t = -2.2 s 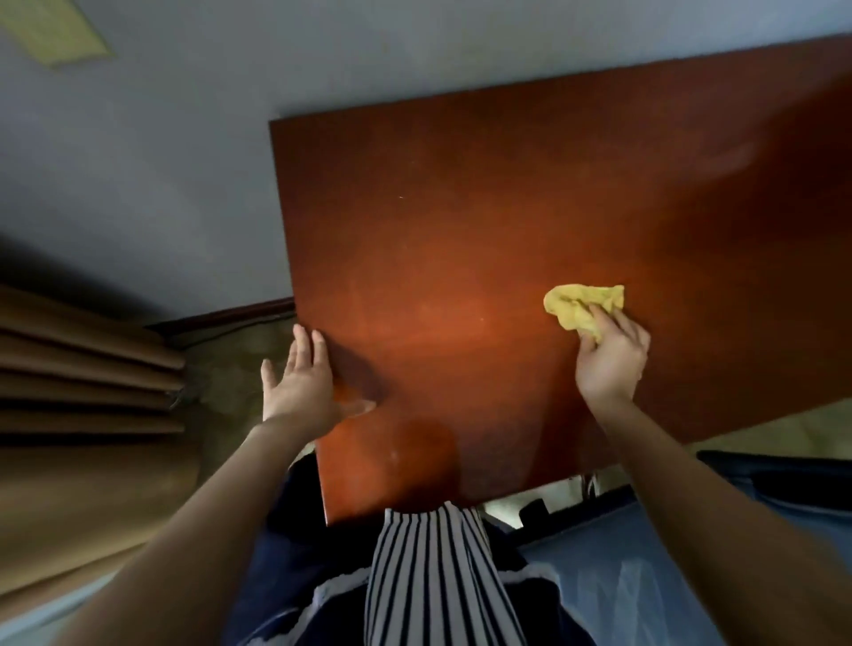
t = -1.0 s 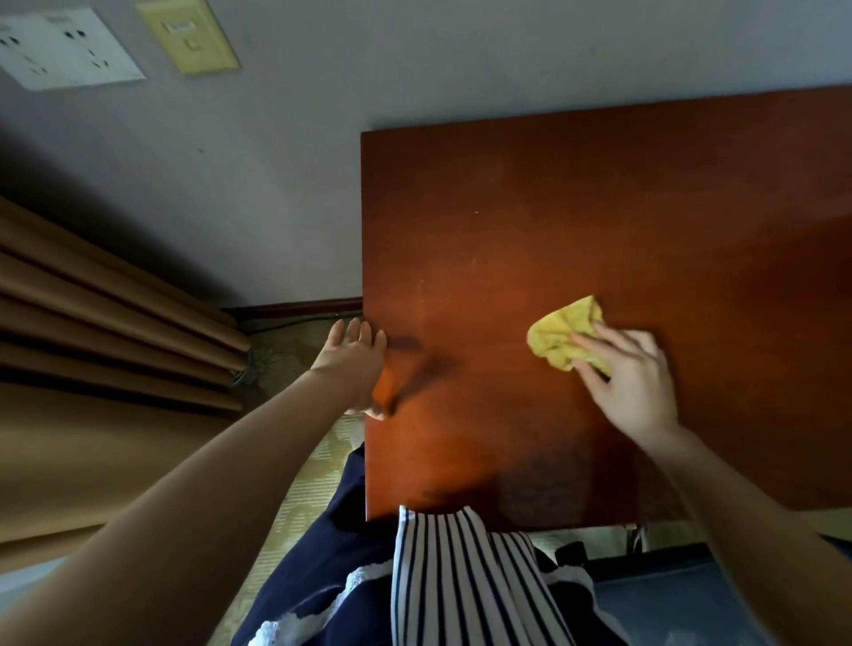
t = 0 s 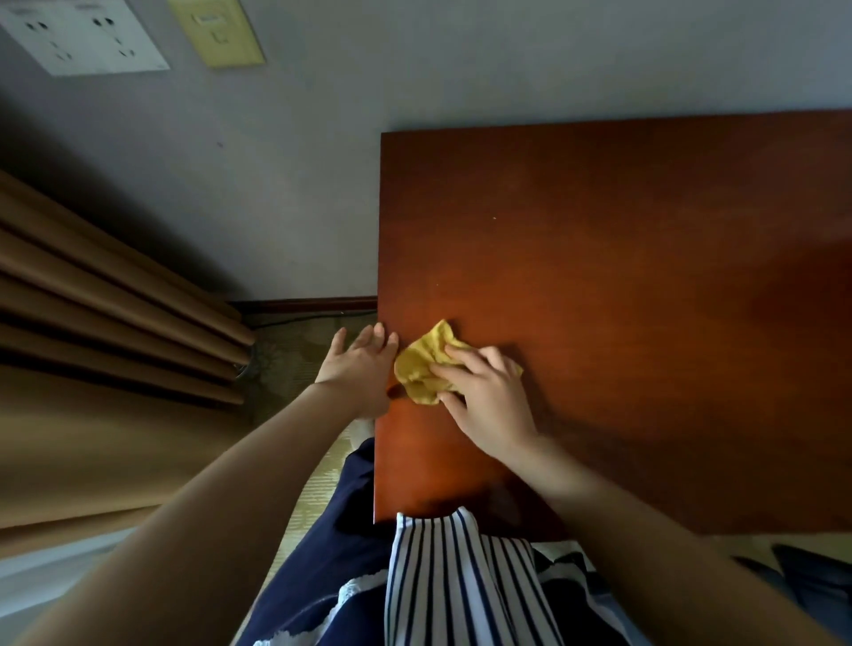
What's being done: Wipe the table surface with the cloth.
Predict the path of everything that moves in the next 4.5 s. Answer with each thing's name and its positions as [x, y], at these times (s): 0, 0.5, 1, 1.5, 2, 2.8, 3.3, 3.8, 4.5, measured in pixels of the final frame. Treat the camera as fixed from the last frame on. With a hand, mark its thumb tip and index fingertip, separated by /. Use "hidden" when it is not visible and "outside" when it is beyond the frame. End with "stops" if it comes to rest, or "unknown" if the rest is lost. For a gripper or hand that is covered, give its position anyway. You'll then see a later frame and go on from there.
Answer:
yellow cloth: [429, 362] [627, 380] [742, 386] [610, 473] [512, 488] [551, 260] [458, 207] [420, 338] [472, 427]
left hand: [383, 389]/[396, 325] [405, 412]/[396, 324] [409, 420]/[395, 326] [390, 395]/[401, 338] [337, 374]/[368, 329] [394, 231]/[423, 189] [386, 207]/[430, 181] [386, 228]/[437, 203] [389, 222]/[435, 205]
right hand: [442, 395]/[432, 370] [636, 415]/[636, 386] [730, 412]/[742, 390] [590, 496]/[608, 475] [489, 506]/[510, 491] [534, 269]/[554, 267] [440, 217]/[459, 211] [393, 341]/[419, 344] [447, 418]/[469, 438]

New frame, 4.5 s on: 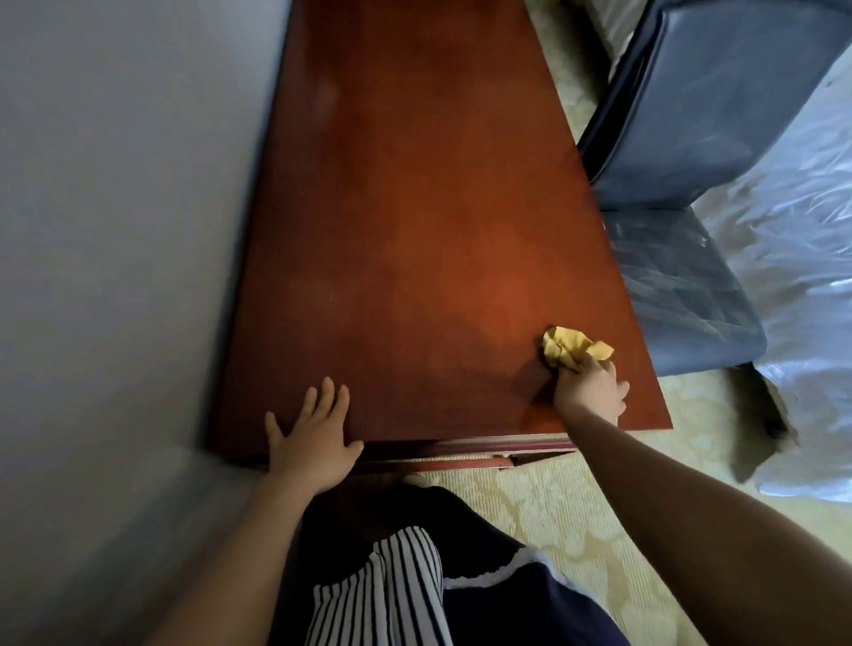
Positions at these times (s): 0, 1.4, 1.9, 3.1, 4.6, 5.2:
yellow cloth: [574, 349] [275, 286] [366, 435] [236, 323] [230, 428] [438, 398]
left hand: [362, 434]/[341, 380] [281, 457]/[215, 429] [280, 453]/[216, 422] [249, 471]/[215, 429] [236, 534]/[211, 470] [370, 446]/[358, 389]
right hand: [573, 368]/[578, 354] [292, 299]/[278, 284] [395, 439]/[374, 434] [271, 322]/[229, 318] [270, 427]/[227, 421] [480, 423]/[442, 388]

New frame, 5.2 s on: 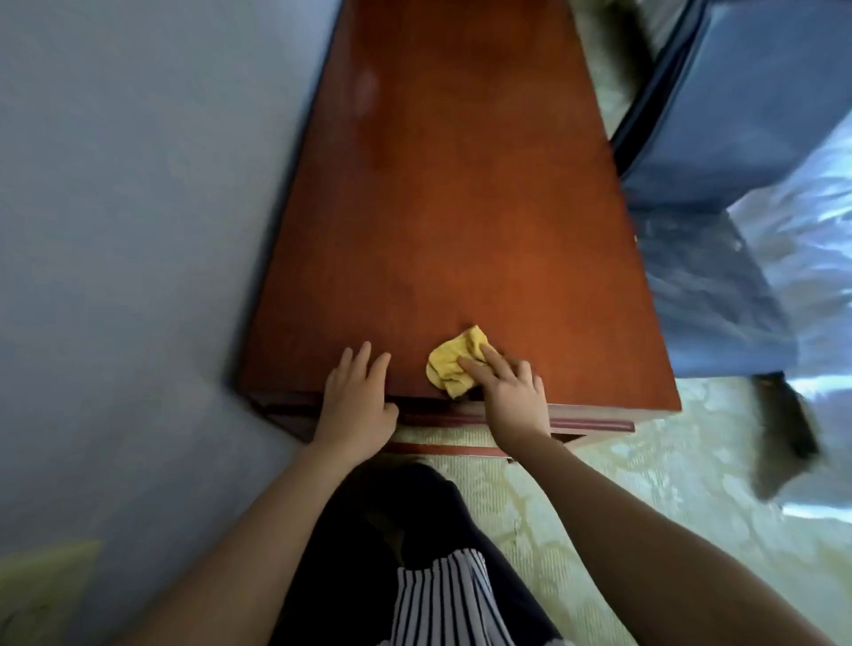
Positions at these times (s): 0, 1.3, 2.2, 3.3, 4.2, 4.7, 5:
yellow cloth: [457, 361] [605, 359] [404, 257] [589, 261] [507, 282] [602, 269] [598, 194]
left hand: [388, 392]/[382, 340] [541, 370]/[474, 341] [503, 351]/[468, 391] [560, 368]/[542, 412] [542, 372]/[529, 423] [541, 368]/[531, 430] [550, 347]/[524, 429]
right hand: [494, 388]/[461, 351] [640, 363]/[612, 359] [421, 235]/[396, 249] [611, 265]/[596, 255] [528, 295]/[506, 290] [623, 273]/[609, 266] [615, 201]/[600, 192]

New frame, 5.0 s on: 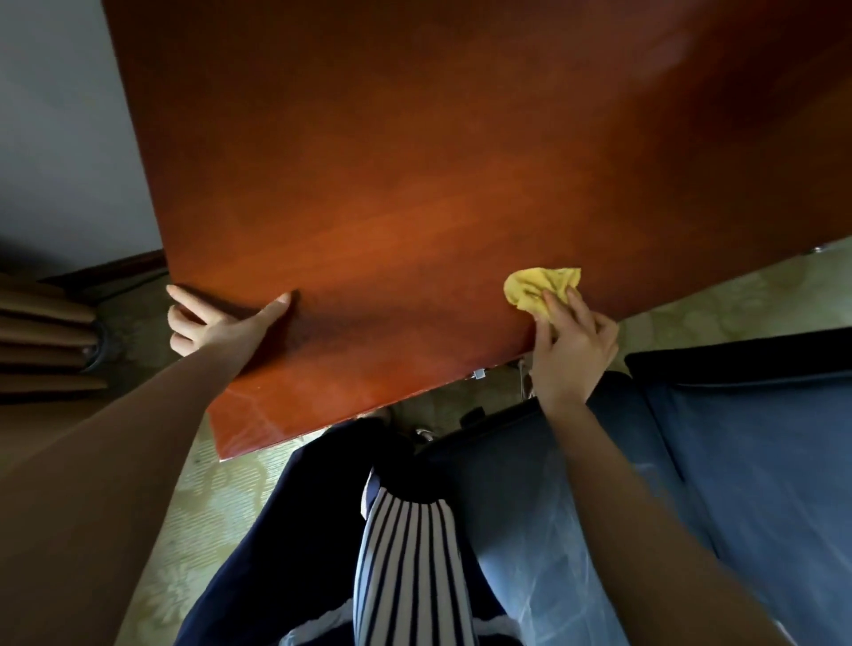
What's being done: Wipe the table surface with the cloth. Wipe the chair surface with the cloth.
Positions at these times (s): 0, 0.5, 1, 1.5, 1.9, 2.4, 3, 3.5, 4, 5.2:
yellow cloth: [541, 289] [464, 294] [352, 339] [274, 117] [258, 168] [404, 351] [379, 147] [279, 28] [201, 161] [217, 595]
left hand: [281, 289]/[174, 289] [305, 310]/[197, 294] [307, 318]/[187, 297] [310, 306]/[165, 290] [308, 303]/[168, 286] [305, 303]/[170, 287] [307, 306]/[170, 287] [306, 300]/[157, 288] [308, 302]/[166, 285] [196, 567]/[236, 542]
right hand: [541, 316]/[548, 293] [454, 322]/[461, 298] [373, 345]/[354, 336] [302, 127]/[279, 113] [281, 189]/[262, 171] [427, 349]/[393, 355] [412, 157]/[386, 142] [298, 44]/[274, 30] [233, 165]/[191, 157] [247, 637]/[191, 605]

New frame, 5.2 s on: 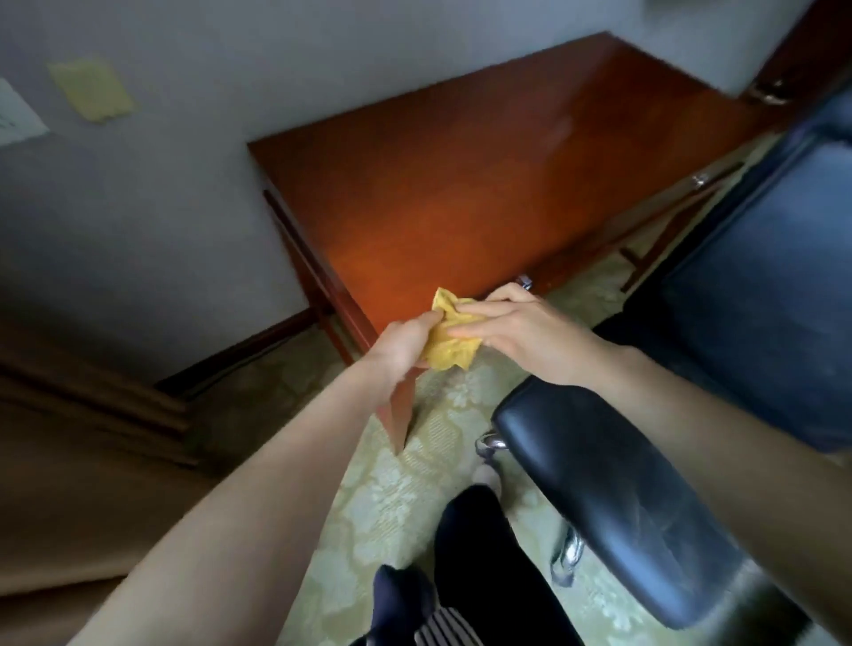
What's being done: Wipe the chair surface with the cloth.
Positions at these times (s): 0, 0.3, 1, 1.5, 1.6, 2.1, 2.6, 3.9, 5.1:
yellow cloth: [451, 332] [731, 184] hidden hidden hidden outside outside [745, 469] [646, 516]
black leather swivel chair: [672, 446] [672, 446] [672, 446] [672, 446] [672, 446] [672, 446] [672, 446] [672, 446] [657, 406]
left hand: [442, 304]/[444, 326] [824, 98]/[793, 163] unknown
right hand: [478, 342]/[445, 324] [797, 229]/[743, 166] unknown

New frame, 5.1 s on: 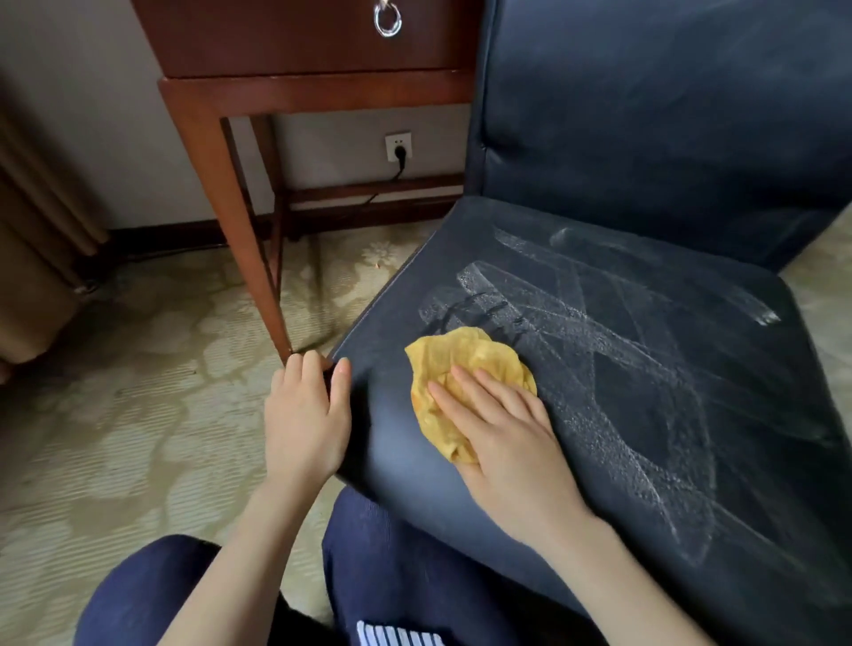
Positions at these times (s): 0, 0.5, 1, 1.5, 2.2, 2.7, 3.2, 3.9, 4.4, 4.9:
yellow cloth: [463, 386] [594, 383] [495, 438] [705, 423] [449, 330] [430, 416] [443, 243] [419, 264] [370, 341] [444, 459]
black leather swivel chair: [612, 340] [638, 365] [648, 377] [638, 380] [601, 378] [592, 372] [520, 356] [493, 268] [520, 329] [573, 380]
left hand: [335, 364]/[327, 382] [393, 443]/[377, 402] [373, 441]/[377, 402] [368, 431]/[374, 394] [339, 403]/[343, 365] [329, 400]/[357, 372] [323, 354]/[347, 332] [323, 352]/[346, 329] [292, 371]/[306, 355] [311, 444]/[353, 377]
right hand: [456, 452]/[434, 389] [561, 403]/[556, 366] [463, 489]/[447, 442] [674, 435]/[669, 422] [410, 354]/[405, 325] [444, 459]/[400, 417] [428, 255]/[427, 253] [397, 289]/[387, 276] [328, 378]/[320, 348] [437, 533]/[404, 456]

